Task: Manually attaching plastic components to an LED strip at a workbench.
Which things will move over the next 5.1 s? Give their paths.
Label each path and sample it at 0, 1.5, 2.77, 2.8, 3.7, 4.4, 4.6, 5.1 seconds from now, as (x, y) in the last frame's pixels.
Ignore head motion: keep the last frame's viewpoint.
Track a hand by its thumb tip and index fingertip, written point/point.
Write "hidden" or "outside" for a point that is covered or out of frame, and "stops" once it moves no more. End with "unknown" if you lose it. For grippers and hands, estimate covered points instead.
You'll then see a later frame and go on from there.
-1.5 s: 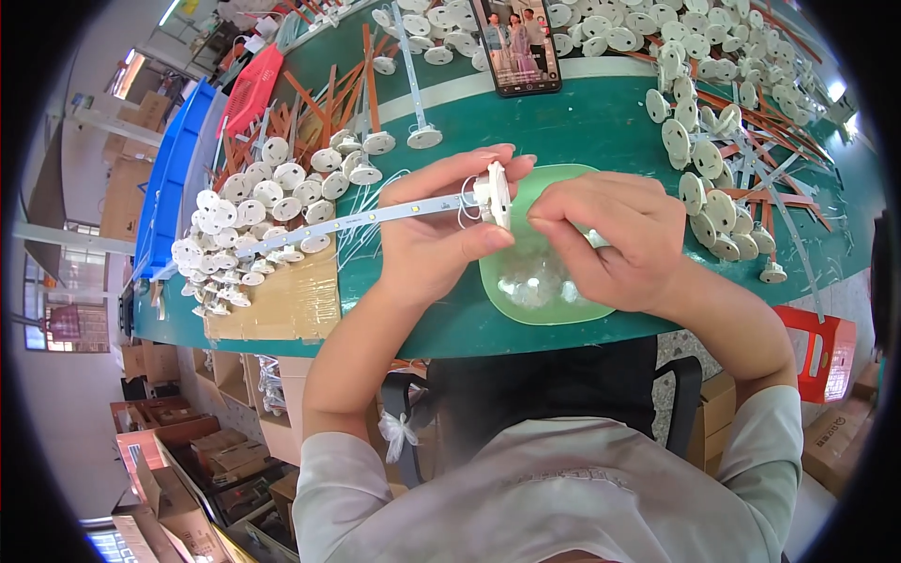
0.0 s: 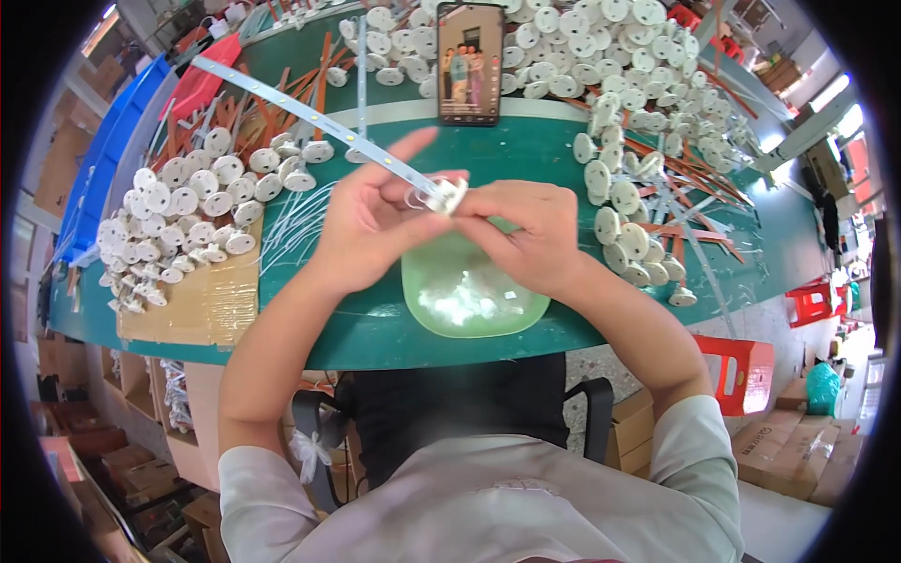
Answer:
LED strip with round white base: (338, 131) (425, 74) (375, 98) (371, 99) (305, 118) (301, 170) (307, 169) (312, 168)
left hand: (443, 218)/(428, 127) (413, 173)/(454, 150) (397, 216)/(416, 176) (400, 213)/(416, 173) (422, 200)/(417, 152) (424, 209)/(418, 152) (425, 214)/(421, 153) (434, 232)/(437, 169)
right hand: (458, 219)/(457, 207) (461, 191)/(461, 164) (445, 217)/(451, 199) (446, 214)/(452, 197) (474, 287)/(470, 280) (469, 209)/(462, 200) stops

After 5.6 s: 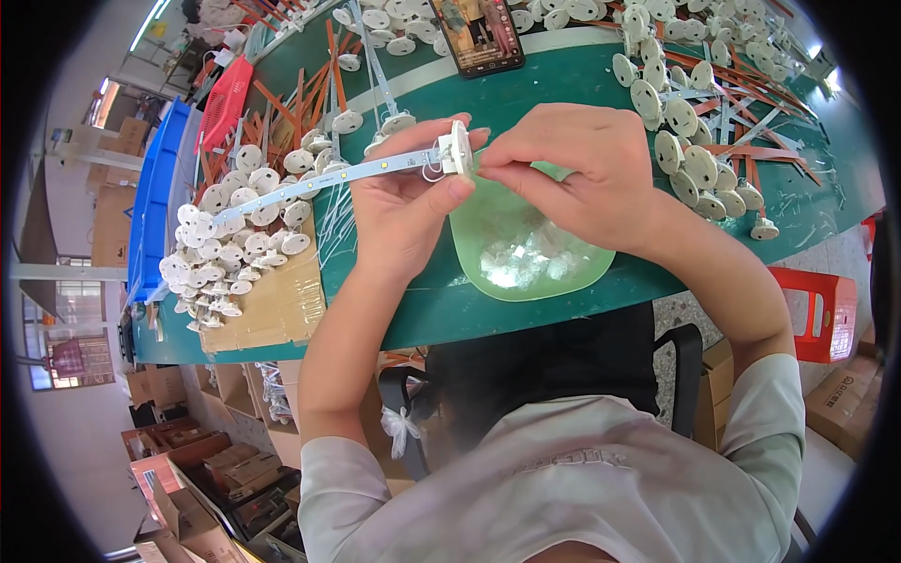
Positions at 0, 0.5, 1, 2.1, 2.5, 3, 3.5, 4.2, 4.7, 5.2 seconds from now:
LED strip with round white base: (352, 172) (354, 169) (346, 186) (329, 83) (336, 90) (361, 111) (364, 82) (353, 95) stops
LED strip with round white base: hidden hidden hidden hidden hidden hidden (729, 3) (396, 61) (393, 81) (396, 84)
left hand: (468, 187)/(449, 116) (453, 203)/(446, 127) (468, 186)/(445, 118) (395, 118)/(334, 80) (363, 111)/(357, 92) (378, 118)/(374, 98) (390, 120)/(370, 101) (435, 182)/(468, 114) (477, 192)/(474, 117) (481, 218)/(487, 138)
right hand: (501, 167)/(493, 159) (500, 183)/(482, 172) (498, 162)/(496, 158) (494, 159)/(487, 147) (597, 115)/(593, 108) (707, 68)/(718, 64) outside (488, 177)/(455, 156) (501, 169)/(489, 146) (516, 176)/(506, 166)

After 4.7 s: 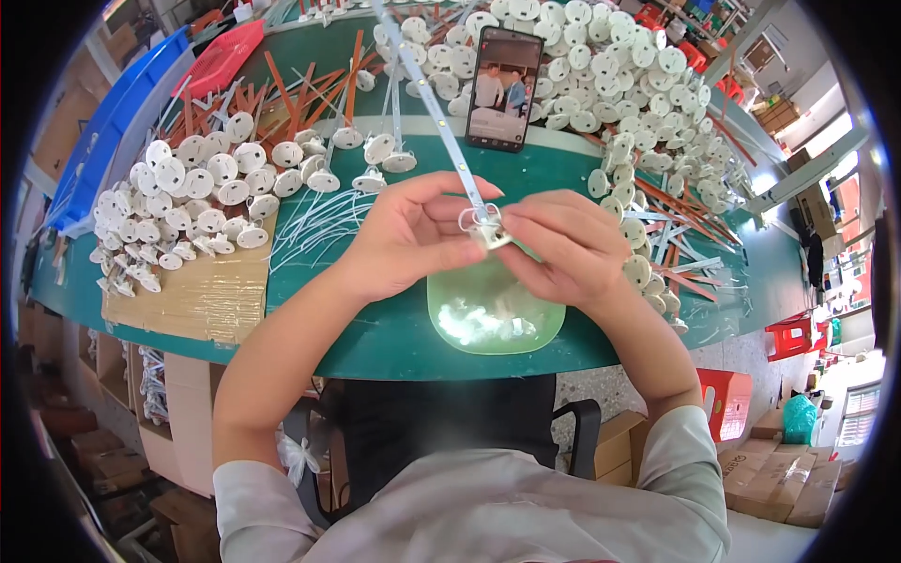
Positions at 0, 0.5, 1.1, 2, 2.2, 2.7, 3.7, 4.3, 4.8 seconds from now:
LED strip with round white base: (443, 127) (447, 131) (443, 142) (400, 120) (394, 116) (407, 124) (383, 178) (396, 184) (390, 181)
left hand: (475, 250)/(492, 187) (479, 273)/(493, 207) (471, 255)/(487, 207) (460, 190)/(450, 150) (459, 190)/(447, 151) (463, 196)/(453, 156) (465, 231)/(457, 173) (466, 240)/(456, 177) (463, 247)/(458, 181)
right hand: (497, 237)/(507, 217) (511, 247)/(515, 237) (510, 234)/(509, 223) (514, 303)/(501, 279) (503, 281)/(496, 270) (503, 227)/(485, 229) (493, 226)/(486, 207) (487, 233)/(485, 220) (497, 239)/(491, 224)

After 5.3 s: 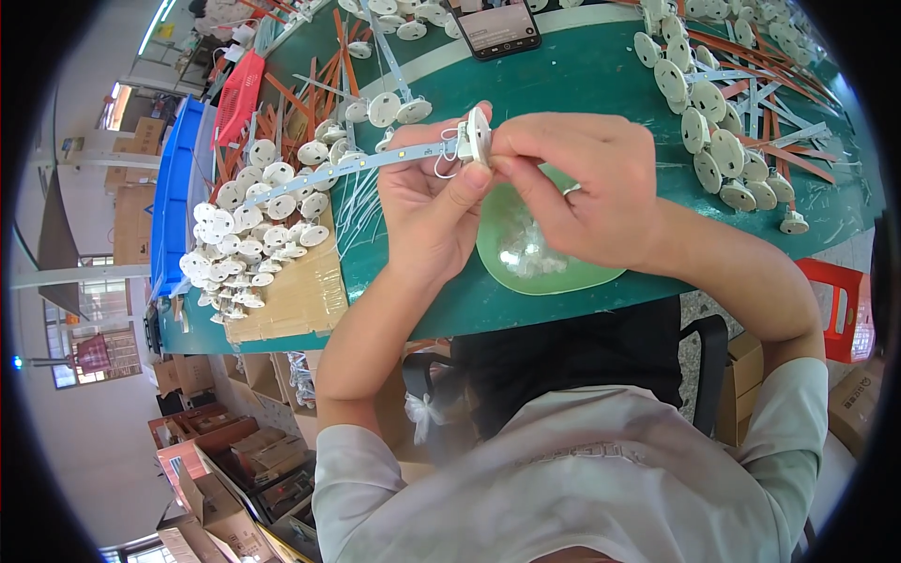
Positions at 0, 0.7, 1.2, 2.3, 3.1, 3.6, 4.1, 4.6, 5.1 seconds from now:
LED strip with round white base: (369, 162) (345, 152) (285, 125) (299, 101) hidden hidden hidden hidden hidden
bunch of orange-backed LED strips with white bases: hidden hidden hidden (345, 75) (338, 97) (318, 110) (314, 108) (361, 95) (366, 66)
left hand: (476, 175)/(448, 125) (483, 184)/(453, 135) (456, 124)/(401, 70) (421, 107)/(410, 99) (428, 113)/(405, 106) (372, 143)/(347, 143) (382, 145)/(353, 138) (319, 268)/(303, 265) (342, 255)/(325, 253)
right hand: (513, 152)/(505, 145) (501, 175)/(489, 156) (510, 140)/(512, 131) (667, 201)/(680, 203) (745, 170)/(745, 174) (738, 165)/(740, 165) (321, 120)/(347, 69) (336, 112)/(341, 65) (338, 77)/(326, 34)

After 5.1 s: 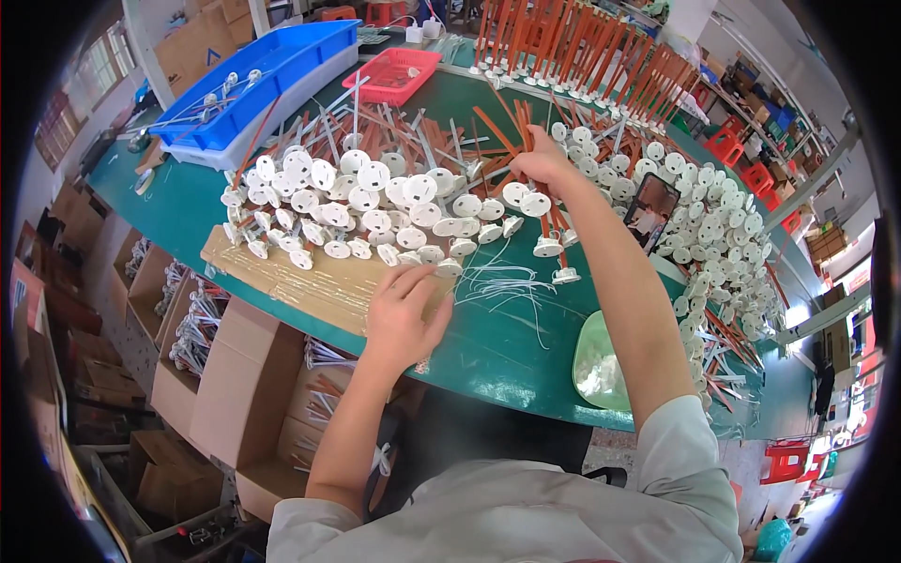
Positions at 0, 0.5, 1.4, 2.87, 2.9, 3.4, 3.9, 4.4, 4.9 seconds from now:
bunch of orange-backed LED strips with white bases: (532, 180) (512, 173) (437, 180) (445, 178) stops
left hand: (445, 297)/(435, 285) (445, 298)/(436, 287) (425, 274)/(385, 233) (474, 263)/(481, 228) (479, 263)/(487, 227) (473, 389)/(481, 361) (485, 376)/(460, 344) (466, 373)/(451, 342) (468, 386)/(455, 356)
right hand: (516, 169)/(525, 128) (482, 149)/(497, 125) (430, 151)/(445, 151) (709, 404)/(711, 393) (706, 403)/(708, 396) (691, 434)/(683, 440) (686, 429)/(679, 446) (679, 429)/(676, 441) (692, 429)/(682, 440)

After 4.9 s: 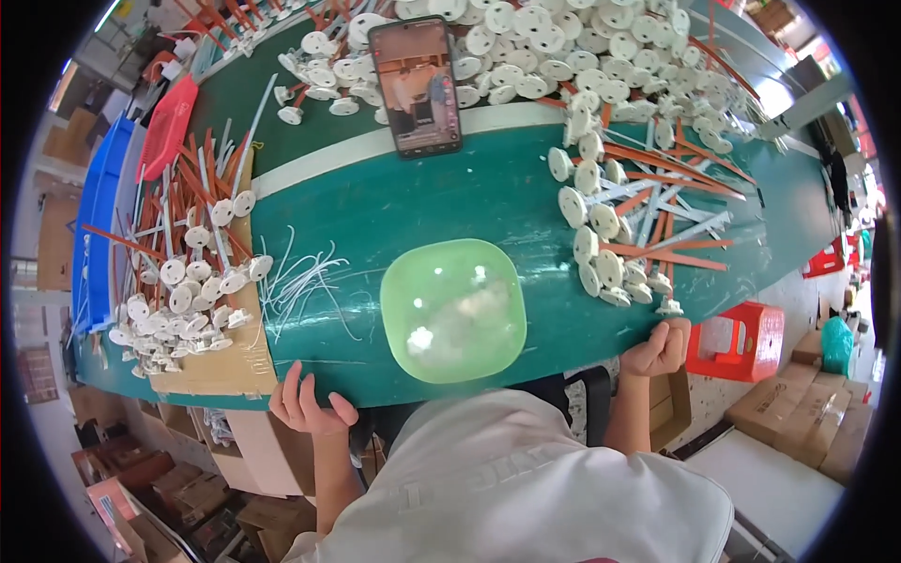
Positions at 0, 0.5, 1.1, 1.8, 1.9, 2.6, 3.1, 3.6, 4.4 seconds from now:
LED strip with round white base: (648, 159) (648, 159) (641, 155) (711, 179) (649, 210) (383, 254) (339, 279) (270, 288) (263, 274)
left hand: (332, 393)/(306, 373) (315, 369)/(301, 362) (316, 371)/(309, 368) (364, 374)/(349, 358) (431, 389)/(409, 347) (392, 423)/(465, 365) (371, 420)/(436, 363) (331, 407)/(365, 337) (323, 374)/(353, 300)
right hand: (664, 320)/(655, 335) (652, 276)/(660, 293) (695, 183)/(698, 184) (664, 212)/(656, 190) (570, 317)/(554, 297) (455, 424)/(430, 419) (438, 409)/(421, 409) (458, 336)/(453, 318) (468, 313)/(469, 306)

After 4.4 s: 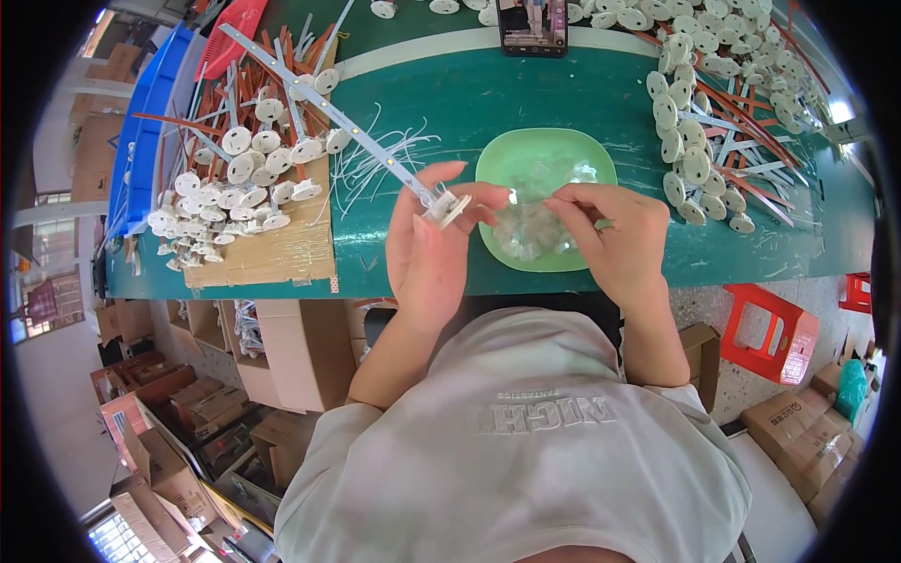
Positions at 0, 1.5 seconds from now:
LED strip with round white base: (352, 129) (428, 85)
left hand: (415, 225)/(455, 160) (427, 149)/(519, 125)
right hand: (562, 203)/(565, 197) (556, 260)/(595, 257)

